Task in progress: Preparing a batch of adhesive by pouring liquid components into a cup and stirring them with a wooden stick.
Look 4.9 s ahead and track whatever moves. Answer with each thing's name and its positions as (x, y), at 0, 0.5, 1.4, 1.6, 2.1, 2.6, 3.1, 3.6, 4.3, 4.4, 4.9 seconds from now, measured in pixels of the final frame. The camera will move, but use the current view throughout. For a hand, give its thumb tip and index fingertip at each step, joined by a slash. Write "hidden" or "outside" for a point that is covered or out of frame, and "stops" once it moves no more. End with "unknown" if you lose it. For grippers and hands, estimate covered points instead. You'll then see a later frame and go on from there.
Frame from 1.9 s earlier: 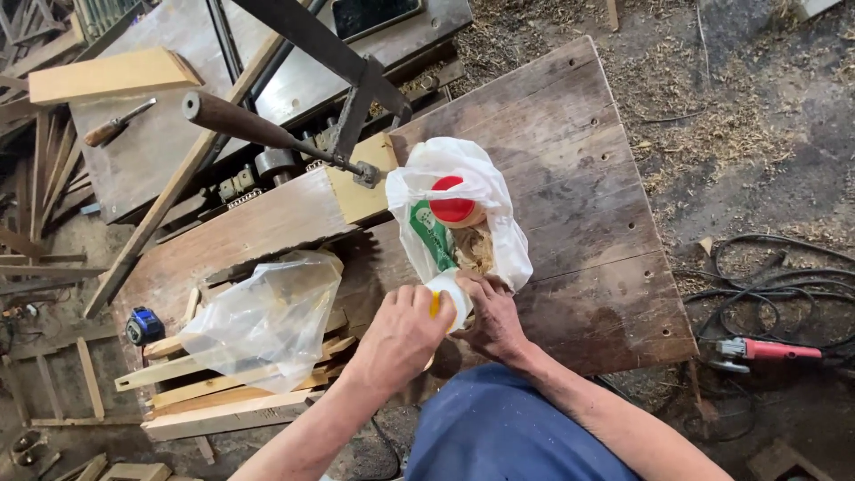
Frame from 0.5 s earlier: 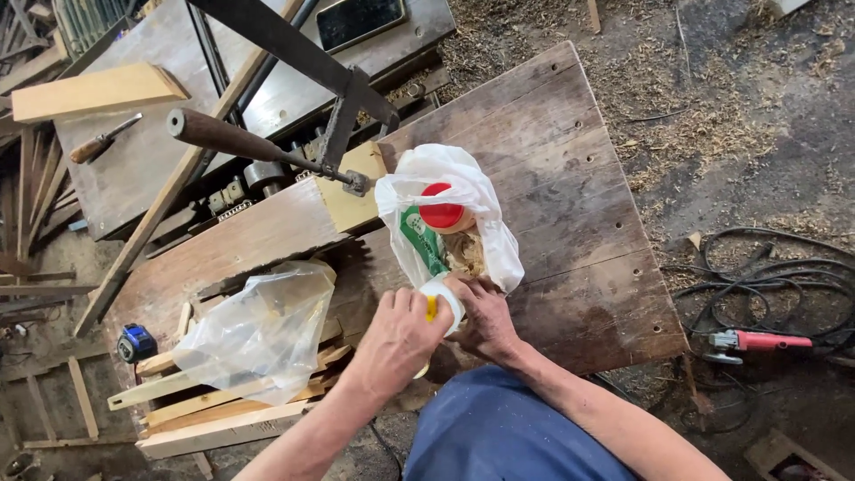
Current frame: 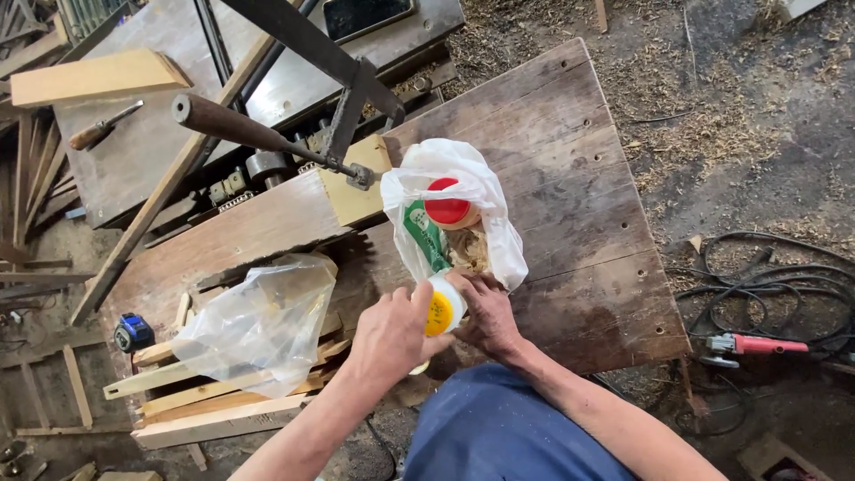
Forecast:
white bottle with yellow cap: (442, 307) (443, 303) (447, 275) (460, 258) stops
small white cup: (419, 366) (419, 366) (419, 366) (419, 366) (419, 366) (411, 353) (380, 428) (373, 437) (371, 415) (372, 408) (373, 421)
flat wooden stirring stick: hidden hidden hidden hidden (397, 353) (394, 368) (364, 438) (366, 432) (347, 425) (356, 441) (339, 470)
left hand: (443, 341)/(430, 295) (435, 335)/(437, 299) (443, 306)/(438, 269) (451, 290)/(447, 247) (382, 378)/(373, 359) (374, 390)/(374, 383) (328, 467)/(341, 454) (339, 468)/(346, 451) (319, 459)/(329, 451) (324, 468)/(333, 464) outside
right hand: (441, 332)/(447, 280) (442, 328)/(447, 280) (481, 326)/(481, 307) (485, 330)/(485, 316) (450, 378)/(444, 340) (421, 360)/(427, 332) (391, 428)/(386, 390) (385, 441)/(382, 394) (391, 428)/(369, 383) (393, 426)/(373, 373) (402, 436)/(379, 384)

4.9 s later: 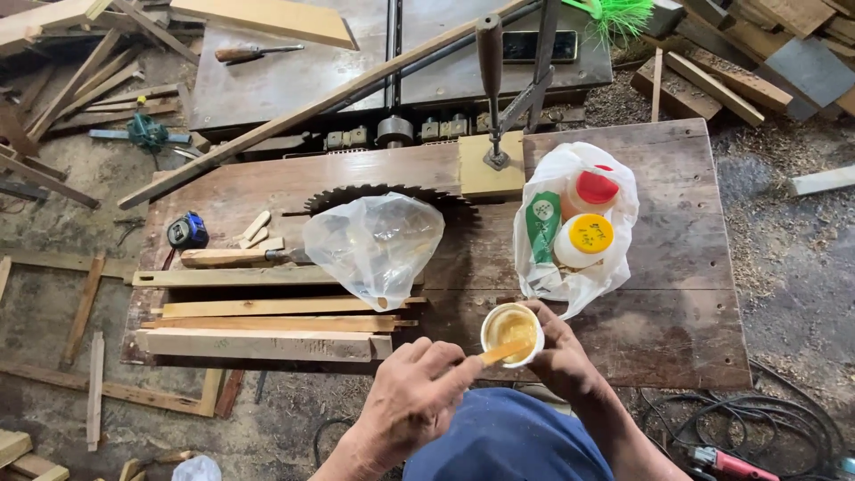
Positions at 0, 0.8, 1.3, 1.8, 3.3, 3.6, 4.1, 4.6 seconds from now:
left hand: (461, 372)/(480, 357) (466, 374)/(480, 362) (468, 354)/(484, 341) (463, 370)/(478, 352) (476, 375)/(481, 384) (468, 371)/(479, 373) (468, 356)/(472, 360) (479, 360)/(483, 357)
right hand: (523, 364)/(510, 313) (541, 331)/(501, 310) (530, 328)/(491, 310) (541, 323)/(501, 301) (524, 331)/(493, 314) (526, 325)/(498, 306) (522, 320)/(492, 308) (525, 318)/(498, 306)

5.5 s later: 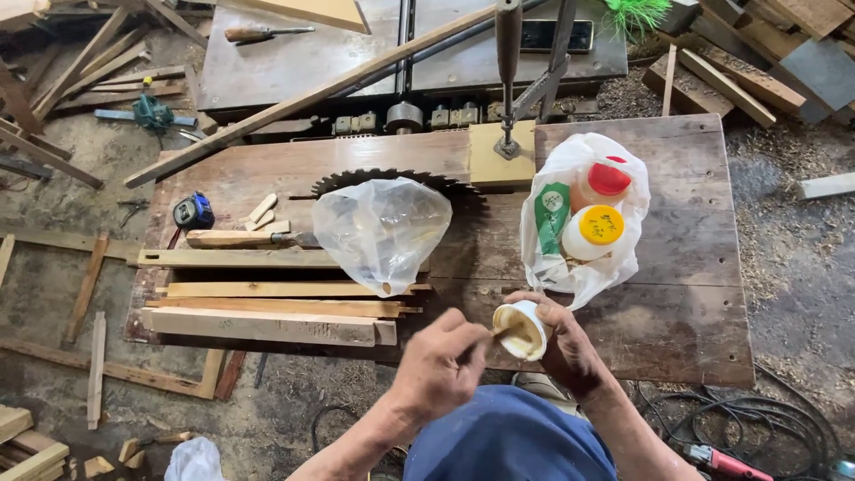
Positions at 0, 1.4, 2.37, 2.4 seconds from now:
left hand: (480, 345)/(484, 352) (489, 361)/(488, 359) (473, 340)/(472, 343) (466, 342)/(467, 341)
right hand: (536, 310)/(507, 300) (518, 324)/(501, 316) (502, 316)/(487, 320) (505, 314)/(487, 318)

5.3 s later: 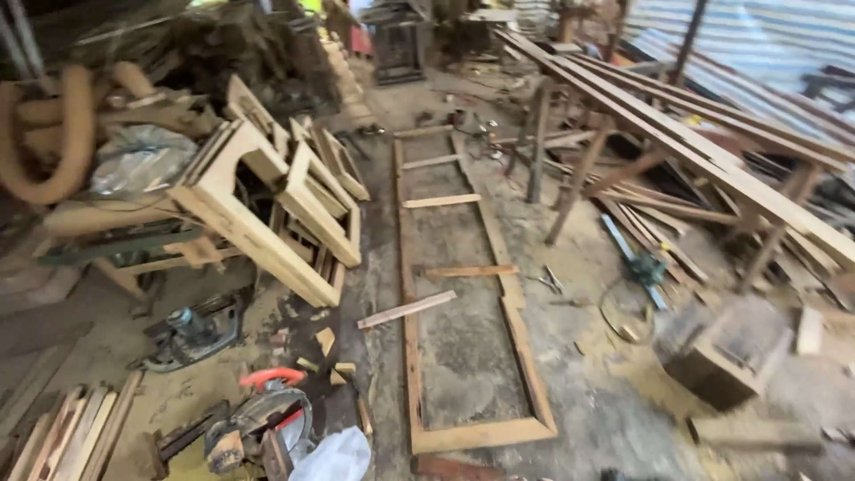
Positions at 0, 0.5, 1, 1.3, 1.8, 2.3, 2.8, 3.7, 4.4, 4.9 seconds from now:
small white cup: hidden hidden (503, 421) (508, 436) (543, 423) outside outside outside outside outside
flat wooden stirring stick: hidden hidden (467, 407) (475, 407) (540, 461) outside outside outside outside outside

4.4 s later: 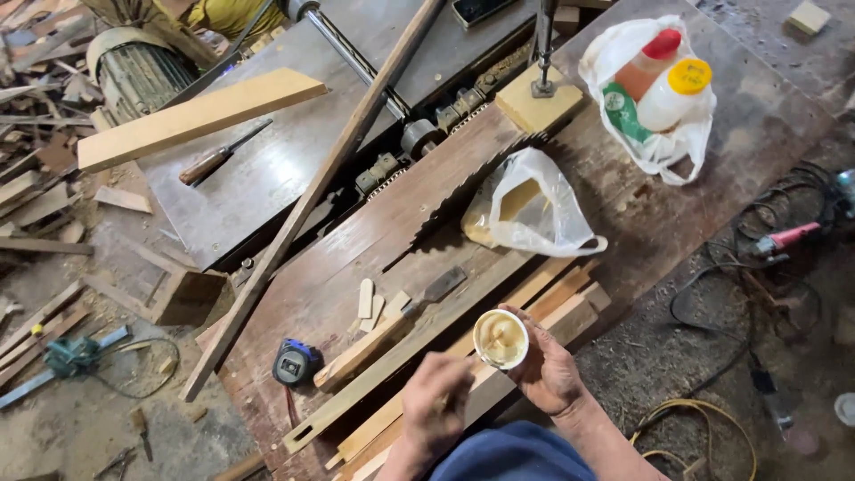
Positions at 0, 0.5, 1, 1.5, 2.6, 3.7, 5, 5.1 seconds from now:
small white cup: (501, 338) (556, 302) (600, 306) (578, 303) (539, 272) (544, 269) (611, 240) (606, 244)
flat wooden stirring stick: (474, 353) (560, 343) (607, 346) (585, 337) (540, 312) (546, 308) (618, 288) (614, 290)
clear plastic bag of powder: (529, 208) (529, 208) (482, 236) (528, 207) (554, 185) stops
wide chisel with pale wooden handle: (391, 329) (391, 329) (391, 329) (391, 329) (391, 329) (391, 329) (391, 329) (410, 317)
left hand: (470, 372)/(475, 364) (585, 351)/(568, 296) (487, 207)/(484, 188) (547, 212)/(541, 179) (498, 230)/(495, 249) (535, 223)/(539, 229) (432, 257)/(437, 253) (410, 311)/(405, 310)
right hand: (526, 322)/(501, 309) (569, 280)/(545, 282) (615, 284)/(585, 281) (591, 277)/(560, 276) (556, 249)/(530, 242) (562, 247)/(530, 245) (632, 218)/(581, 212) (625, 221)/(576, 215)

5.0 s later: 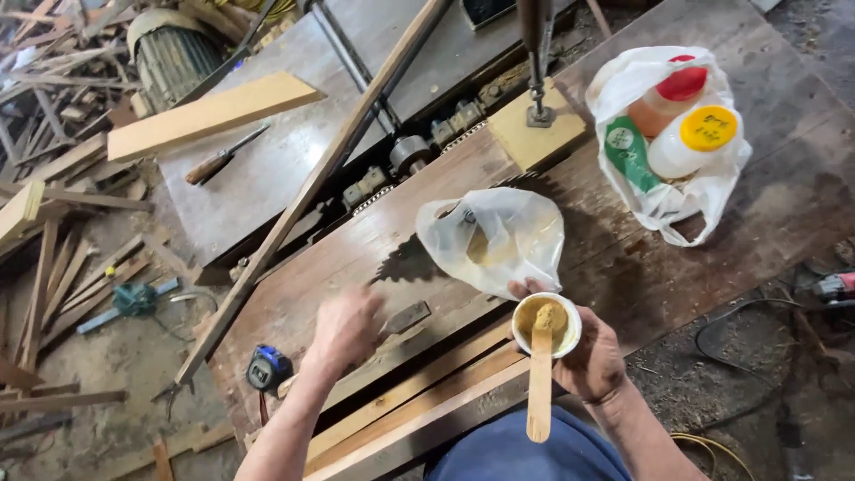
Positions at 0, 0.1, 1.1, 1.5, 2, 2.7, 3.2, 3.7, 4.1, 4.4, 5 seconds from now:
small white cup: (546, 325) (542, 326) (540, 342) (529, 323) (506, 328) (498, 346) (458, 374) (406, 424) outside (364, 480) (367, 473)
flat wooden stirring stick: (540, 381) (537, 381) (533, 395) (513, 371) (495, 371) (473, 371) (430, 411) outside outside outside outside
wide chisel with pale wooden handle: (381, 333) (366, 344) (447, 277) (432, 291) stops
left hand: (377, 302)/(384, 296) (364, 341)/(361, 338) (468, 272)/(464, 255) (485, 359)/(493, 323) (500, 380)/(514, 357) (473, 371)/(488, 351) (444, 411)/(443, 394) outside outside outside outside
right hand: (571, 306)/(525, 284) (565, 306)/(521, 285) (561, 324)/(525, 302) (552, 313)/(521, 295) (528, 308)/(501, 299) (516, 319)/(494, 312) (468, 345)/(448, 344) (406, 397)/(391, 400) (365, 456)/(358, 464) (351, 454)/(347, 467) (350, 447)/(350, 453)

